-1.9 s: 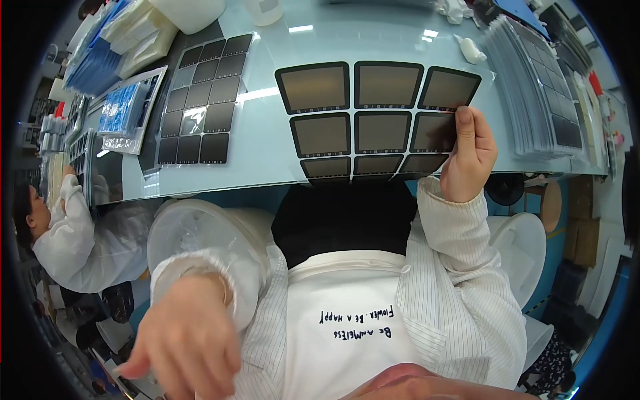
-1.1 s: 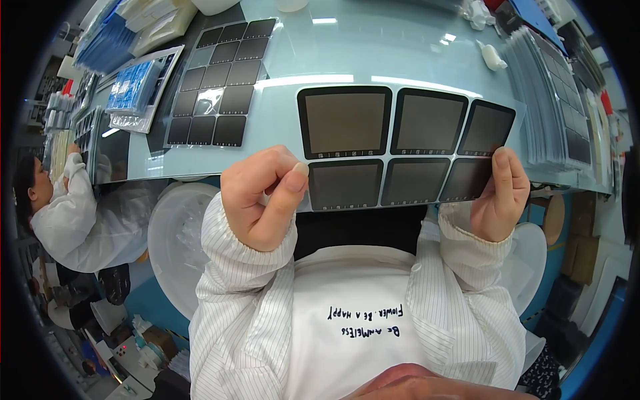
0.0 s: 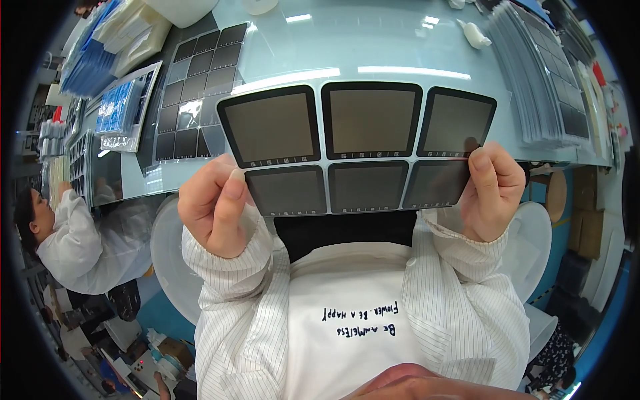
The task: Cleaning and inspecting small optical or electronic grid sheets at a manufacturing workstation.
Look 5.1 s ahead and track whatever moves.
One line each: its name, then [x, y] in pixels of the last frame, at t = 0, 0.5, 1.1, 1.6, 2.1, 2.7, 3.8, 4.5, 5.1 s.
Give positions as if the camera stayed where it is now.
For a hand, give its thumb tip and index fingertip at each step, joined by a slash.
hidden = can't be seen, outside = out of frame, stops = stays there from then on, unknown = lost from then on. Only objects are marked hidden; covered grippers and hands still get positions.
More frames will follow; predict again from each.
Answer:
clear sheet with full grid of dark panels: [368, 168] [348, 171] [368, 136] [376, 142] [404, 144] [432, 128] [360, 113] [326, 88] [372, 70]
small dark panel with black border: hidden hidden hidden hidden hidden hidden [334, 218] [321, 208] [353, 192]
small dark panel with black border: hidden hidden [358, 206] [360, 216] [382, 219] [404, 203] [344, 178] [322, 163] [362, 127]
left hand: [233, 178]/[246, 191] [213, 170]/[230, 186] [232, 169]/[248, 190] [238, 165]/[249, 194] [267, 168]/[274, 194] [292, 186]/[308, 196] [227, 159]/[248, 170] [185, 162]/[218, 153] [216, 163]/[244, 164]
right hand: [473, 157]/[465, 167] [454, 171]/[451, 166] [511, 117]/[496, 102] [506, 112]/[494, 97] [525, 117]/[515, 94] [544, 101]/[535, 80] [525, 65]/[509, 37] [501, 12]/[471, 8] outside

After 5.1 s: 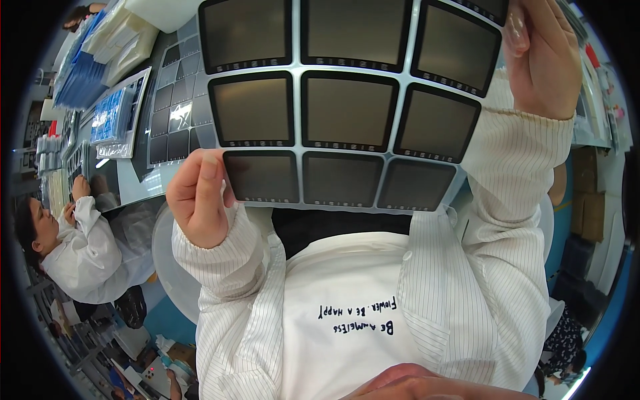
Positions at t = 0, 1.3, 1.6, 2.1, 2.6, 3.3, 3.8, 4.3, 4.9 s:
clear sheet with full grid of dark panels: [353, 50] [458, 34] [446, 33] [381, 47] [304, 42] [279, 73] [323, 29] [343, 27] [376, 24]
small dark panel with black border: [342, 180] [430, 161] [422, 152] [366, 154] [287, 137] [320, 244] [295, 136] [309, 164] [187, 135]
small dark panel with black border: [347, 110] [454, 84] [443, 71] [380, 61] [301, 45] [293, 131] [314, 65] [330, 79] [357, 78]
left hand: [204, 161]/[233, 160] [296, 146]/[292, 162] [276, 135]/[277, 158] [201, 134]/[227, 143] [252, 223]/[275, 172] [320, 260]/[331, 239] [304, 154]/[302, 143] [282, 136]/[309, 115] [176, 111]/[202, 86]

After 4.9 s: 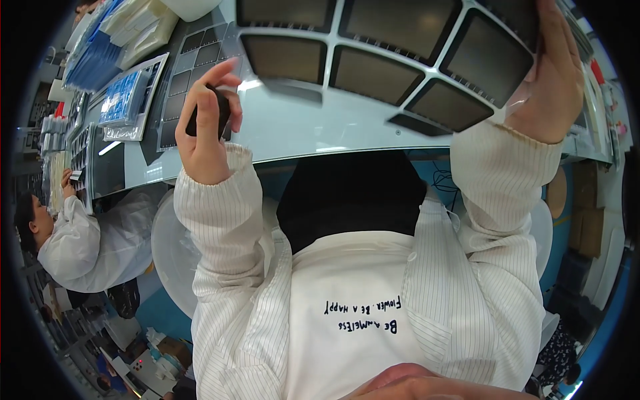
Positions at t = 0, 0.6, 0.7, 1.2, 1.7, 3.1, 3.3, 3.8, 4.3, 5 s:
clear sheet with full grid of dark panels: [395, 28] [373, 91] [374, 97] [374, 102] [363, 115] [351, 103] [359, 86] [356, 59] stops
small dark panel with black border: [210, 113] [251, 181] [253, 187] [255, 186] [278, 185] [306, 140] [240, 123] [223, 191] hidden hidden
small dark panel with black border: [375, 75] [372, 142] [376, 149] [376, 155] [366, 153] [329, 140] [278, 119] [248, 201] hidden hidden
left hand: [204, 87]/[230, 69] [273, 163]/[278, 128] [275, 168]/[280, 134] [276, 172]/[285, 136] [306, 182]/[288, 137] [327, 136]/[318, 135] [267, 117]/[264, 122] [237, 190]/[239, 186] [212, 150]/[215, 146] [229, 176]/[240, 171]

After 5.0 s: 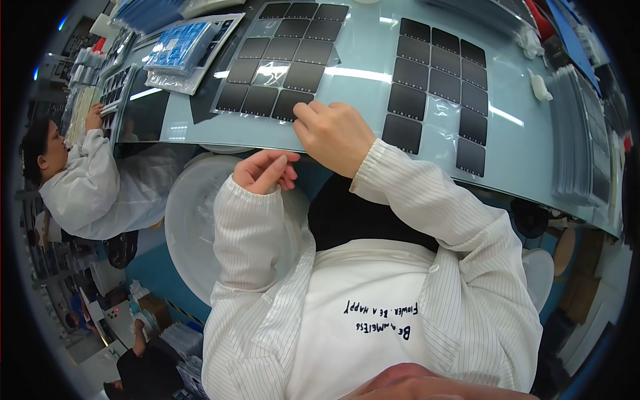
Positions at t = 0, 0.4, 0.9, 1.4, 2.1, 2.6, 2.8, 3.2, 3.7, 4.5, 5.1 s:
clear sheet of dark panels with gaps: [282, 50] [291, 72] [297, 78] [297, 80] [297, 76] [318, 75] [319, 76] [317, 76] [318, 77] [306, 81] [299, 76]
small dark panel with black border: [291, 106] [294, 129] [299, 132] [309, 133] [337, 94] [439, 115] [441, 113] [441, 112] [442, 114] stops
small dark panel with black border: [259, 101] [262, 124] [264, 125] [268, 124] [286, 122] [288, 126] [286, 126] [285, 126] [289, 128] [280, 111] [439, 136]
left hand: [285, 162]/[296, 159] [295, 139]/[308, 157] [300, 139]/[311, 150] [309, 147]/[317, 154] [323, 143]/[324, 146] [332, 169]/[311, 123] [324, 170]/[303, 129] [266, 133]/[285, 145] [290, 139]/[292, 149] [288, 135]/[290, 131] [250, 119]/[256, 105]
right hand: [312, 134]/[315, 133] [313, 153]/[320, 145] [321, 167]/[324, 143] [327, 149]/[327, 136] [365, 81]/[363, 79] [459, 128]/[459, 119] [455, 130]/[456, 121] [456, 128]/[456, 119] [451, 139]/[452, 121] [302, 112]/[297, 102] [459, 147]/[457, 138]

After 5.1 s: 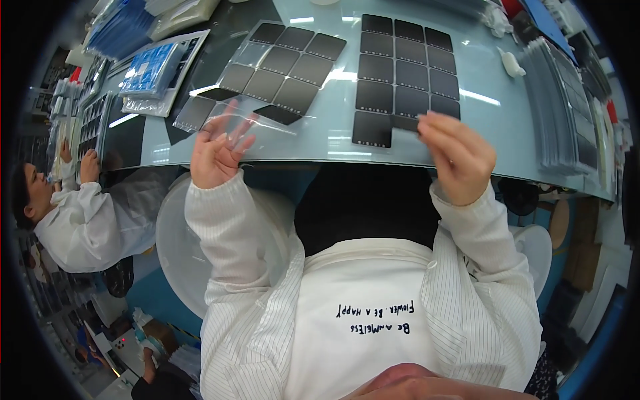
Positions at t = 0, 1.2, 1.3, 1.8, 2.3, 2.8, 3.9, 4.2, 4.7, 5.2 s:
clear sheet of dark panels with gaps: [264, 85] [244, 60] stops
small dark panel with black border: [408, 125] [416, 143] stops
crumpled white wiping cloth: [511, 63] [511, 63] [511, 63] [479, 78] [422, 108] [457, 88] [439, 98] [437, 142] [436, 160] [454, 91]
left hand: [220, 135]/[225, 119] [313, 131]/[320, 99] [334, 131]/[356, 93] [331, 129]/[358, 97] [327, 132]/[354, 100] [332, 128]/[358, 98] [327, 127]/[353, 98] stops
right hand: [432, 133]/[428, 124] [504, 113]/[511, 94] [532, 88]/[534, 78] [501, 60]/[503, 56] [416, 118]/[421, 98] [440, 98]/[448, 86] [421, 121]/[425, 101] [434, 147]/[435, 127] [441, 156]/[444, 137] [442, 107]/[445, 92]

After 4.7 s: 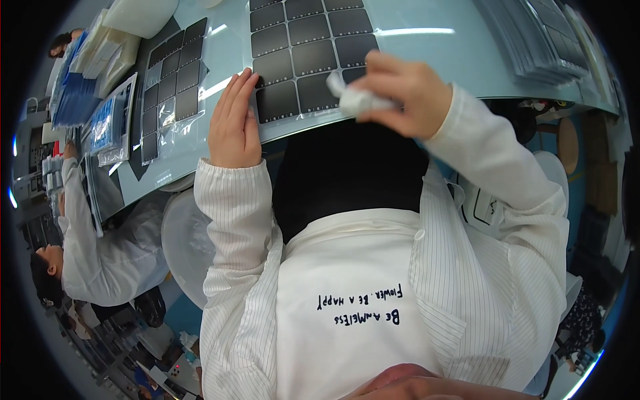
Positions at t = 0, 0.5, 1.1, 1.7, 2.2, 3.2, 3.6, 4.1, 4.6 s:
crumpled white wiping cloth: [357, 98] [355, 18] [304, 76] outside outside [278, 26] [307, 23] [305, 28] [321, 22]
left hand: [244, 112]/[256, 76] [245, 114]/[256, 74] [248, 123]/[255, 80] [251, 121]/[260, 78] [251, 121]/[260, 78] [224, 116]/[208, 78] [223, 112]/[212, 76] [225, 107]/[212, 72] [227, 107]/[216, 71]
right hand: [373, 92]/[366, 70] [355, 40]/[354, 24] [324, 65]/[317, 44] outside outside [284, 58]/[286, 39] [306, 41]/[315, 21] [292, 63]/[307, 47] [300, 45]/[317, 31]

